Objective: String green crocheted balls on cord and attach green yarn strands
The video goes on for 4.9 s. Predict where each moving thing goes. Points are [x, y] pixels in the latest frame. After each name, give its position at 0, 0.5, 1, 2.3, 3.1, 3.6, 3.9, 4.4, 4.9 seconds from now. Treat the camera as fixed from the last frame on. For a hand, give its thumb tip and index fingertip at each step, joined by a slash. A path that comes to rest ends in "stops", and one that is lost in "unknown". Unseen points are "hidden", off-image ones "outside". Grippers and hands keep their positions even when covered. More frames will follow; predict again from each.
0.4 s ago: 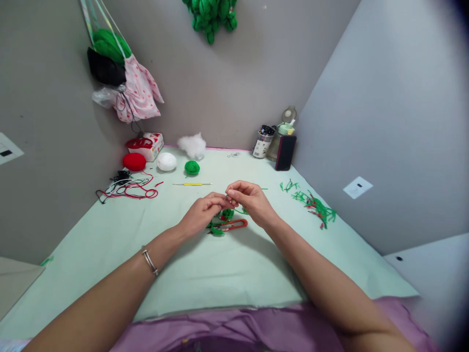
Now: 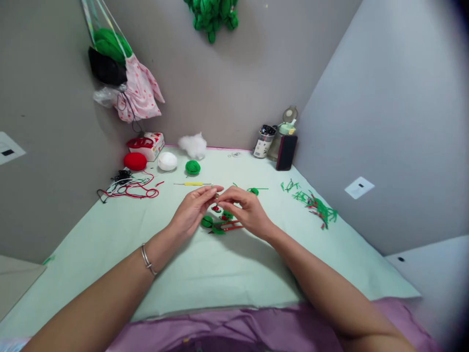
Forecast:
left hand: [218, 189]/[223, 191] [220, 197]/[229, 191] [222, 199]/[230, 189] [220, 199]/[230, 194] [218, 201]/[228, 187] stops
right hand: [221, 202]/[219, 205] [227, 194]/[224, 195] [225, 196]/[229, 202] [226, 194]/[224, 198] [225, 197]/[227, 202] stops

